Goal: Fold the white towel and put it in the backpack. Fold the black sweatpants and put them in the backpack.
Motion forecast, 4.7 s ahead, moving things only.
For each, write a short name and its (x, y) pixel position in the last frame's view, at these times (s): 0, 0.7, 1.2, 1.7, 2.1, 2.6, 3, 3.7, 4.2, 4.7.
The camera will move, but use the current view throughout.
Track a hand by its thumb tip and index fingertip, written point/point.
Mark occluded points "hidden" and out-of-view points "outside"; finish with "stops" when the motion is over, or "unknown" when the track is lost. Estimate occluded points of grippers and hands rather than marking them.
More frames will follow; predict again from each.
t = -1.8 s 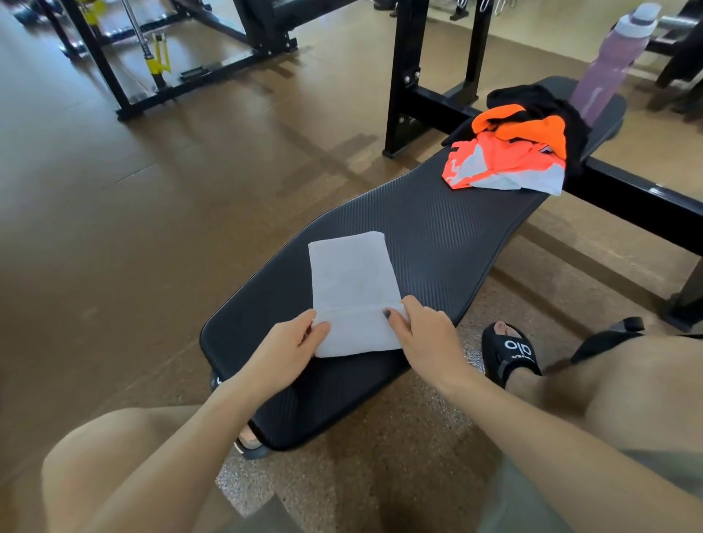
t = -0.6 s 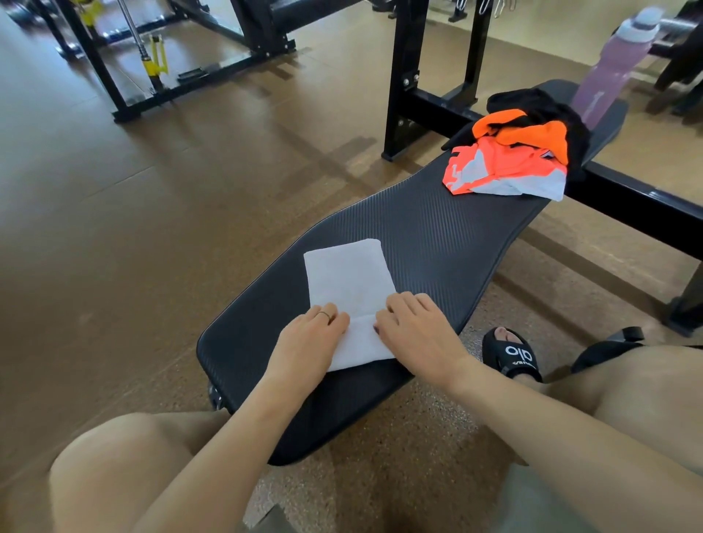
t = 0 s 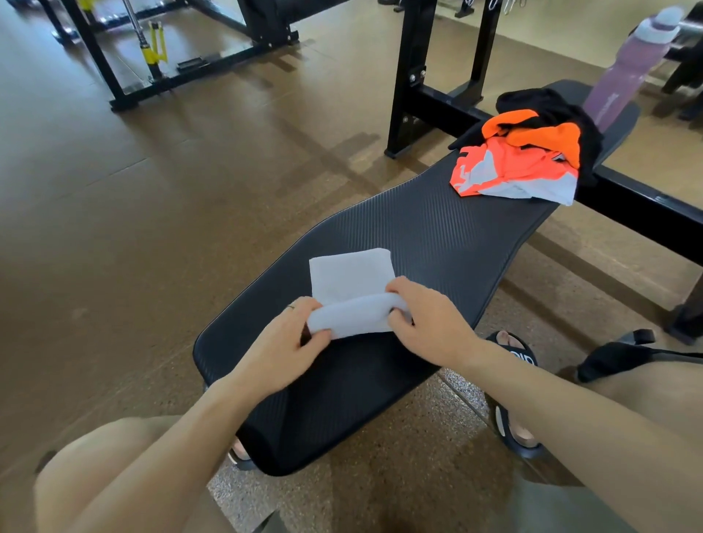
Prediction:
white towel: (354, 299) (351, 303) (353, 296) (351, 337) (378, 355) outside outside (658, 460) hidden hidden
left hand: (328, 328)/(327, 321) (323, 314)/(319, 308) (337, 340)/(333, 322) (330, 332)/(334, 316) (372, 361)/(375, 356) outside (690, 514)/(702, 473) (657, 483)/(628, 472) (687, 305)/(680, 313) (469, 247)/(463, 216)
right hand: (392, 306)/(389, 301) (396, 303)/(389, 299) (398, 321)/(392, 309) (380, 302)/(374, 298) (400, 315)/(417, 300) outside outside (678, 477)/(666, 440) (665, 393)/(643, 386) (518, 214)/(524, 188)

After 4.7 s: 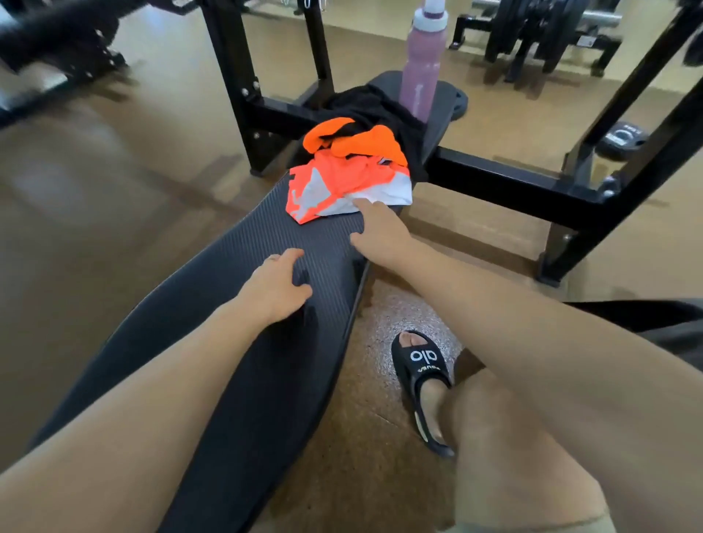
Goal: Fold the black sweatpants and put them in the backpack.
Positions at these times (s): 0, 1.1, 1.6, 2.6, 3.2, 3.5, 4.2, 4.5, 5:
black and orange zip-neck top: (362, 130) (362, 126) (302, 192) (186, 436) (155, 486) (155, 461) (189, 450) (163, 451) (152, 484)
left hand: (310, 288)/(300, 251) (314, 305)/(298, 262) (281, 292)/(251, 242) outside (119, 417)/(139, 422) (5, 400)/(79, 397) (153, 474)/(103, 386) (246, 481)/(228, 391) (115, 400)/(142, 399)
right hand: (354, 234)/(355, 203) (360, 144)/(364, 145) (235, 231)/(227, 217) (291, 389)/(313, 344) (186, 362)/(164, 397) (175, 458)/(205, 423) (231, 377)/(234, 358) (216, 360)/(221, 358) (285, 346)/(245, 308)

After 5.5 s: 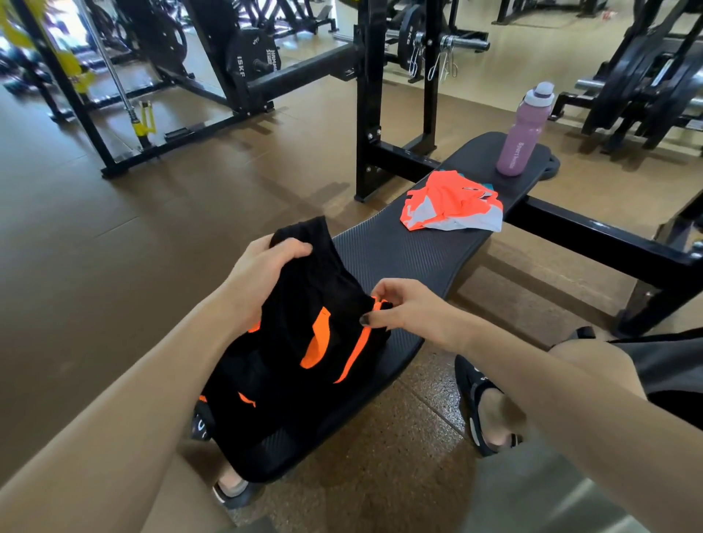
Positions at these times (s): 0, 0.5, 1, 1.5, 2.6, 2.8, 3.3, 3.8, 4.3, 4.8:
black and orange zip-neck top: (299, 341) (294, 346) (304, 335) (311, 263) (271, 328) (253, 340) (318, 315) (360, 319) (343, 322) (349, 306)
left hand: (313, 251)/(320, 252) (318, 283)/(325, 281) (307, 306)/(292, 249) (229, 156)/(249, 163) (173, 176)/(172, 206) (162, 177)/(175, 208) (317, 182)/(286, 180) (350, 257)/(336, 240) (313, 265)/(301, 272) (325, 241)/(291, 235)
right hand: (365, 324)/(373, 308) (364, 271)/(362, 240) (369, 250)/(358, 252) (409, 166)/(383, 165) (311, 211)/(335, 230) (275, 258)/(270, 271) (378, 226)/(394, 263) (413, 255)/(421, 228) (369, 279)/(363, 260) (392, 261)/(402, 238)

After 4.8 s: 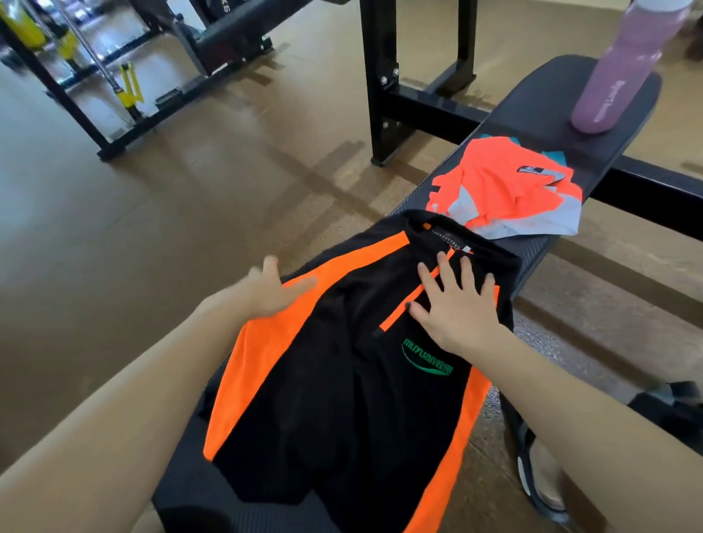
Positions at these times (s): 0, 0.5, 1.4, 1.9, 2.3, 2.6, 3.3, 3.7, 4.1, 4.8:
black and orange zip-neck top: (351, 368) (363, 376) (368, 372) (359, 362) (359, 364) (329, 380) (338, 376) (317, 442) (303, 462) (305, 444)
left hand: (314, 279)/(273, 263) (281, 420)/(229, 400) (292, 461)/(268, 418) (214, 487)/(197, 485) (212, 434)/(222, 422) (131, 406)/(132, 431) (227, 456)/(220, 470) (211, 455)/(211, 471) (231, 507)/(202, 494) (173, 525)/outside
right hand: (410, 299)/(424, 260) (365, 338)/(365, 301) (311, 420)/(316, 362) (321, 396)/(329, 343) (313, 478)/(308, 456) (273, 412)/(280, 427) (315, 450)/(322, 452) outside outside outside

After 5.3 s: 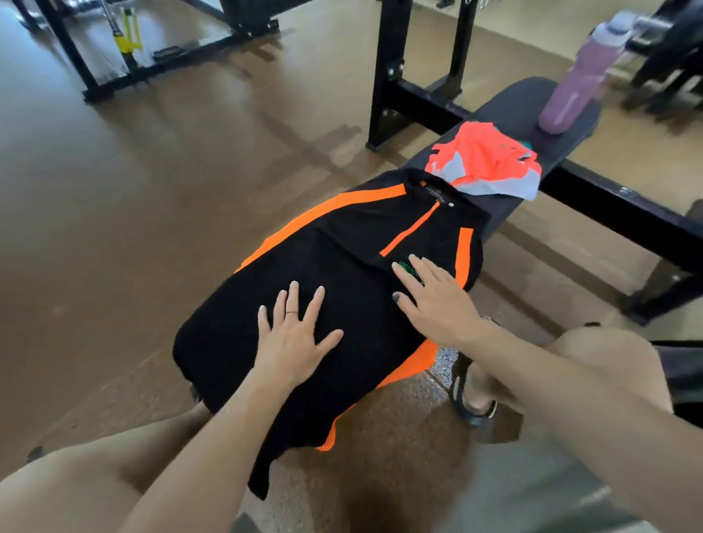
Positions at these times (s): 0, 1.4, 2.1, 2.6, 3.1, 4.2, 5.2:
black and orange zip-neck top: (335, 297) (363, 263) (385, 266) (392, 263) (393, 262) (374, 272) (365, 278)
left hand: (338, 326)/(317, 285) (444, 267)/(440, 230) (483, 276)/(461, 245) (540, 268)/(500, 253) (519, 244)/(492, 234) (381, 290)/(391, 293) (369, 249)/(371, 246)
right hand: (398, 292)/(398, 263) (491, 245)/(501, 233) (506, 279)/(506, 276) (490, 233)/(494, 235) (493, 204)/(483, 211) (469, 257)/(468, 228) (416, 258)/(420, 230)

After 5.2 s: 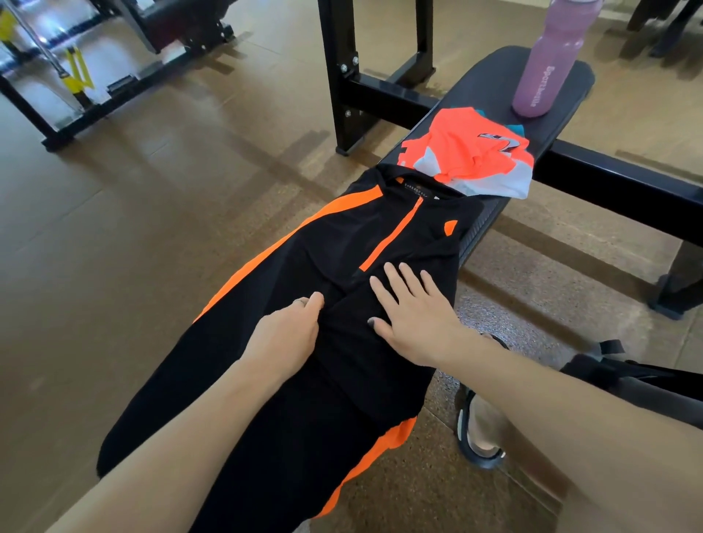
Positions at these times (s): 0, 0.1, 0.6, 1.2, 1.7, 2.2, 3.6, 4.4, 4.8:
black and orange zip-neck top: (313, 346) (314, 346) (337, 314) (345, 286) (341, 290) (319, 288) (324, 315) (315, 319) (317, 321)
left hand: (313, 310)/(318, 302) (311, 305)/(313, 294) (274, 236)/(275, 234) (320, 211)/(326, 226) (328, 230)/(341, 230) (297, 216)/(295, 215) (301, 300)/(288, 273) (275, 298)/(265, 294) (284, 322)/(280, 317)
right hand: (371, 313)/(375, 272) (366, 298)/(373, 265) (312, 243)/(313, 215) (297, 222)/(307, 214) (294, 226)/(303, 221) (293, 225)/(305, 220) (347, 241)/(341, 224) (342, 254)/(329, 253) (359, 259)/(350, 257)

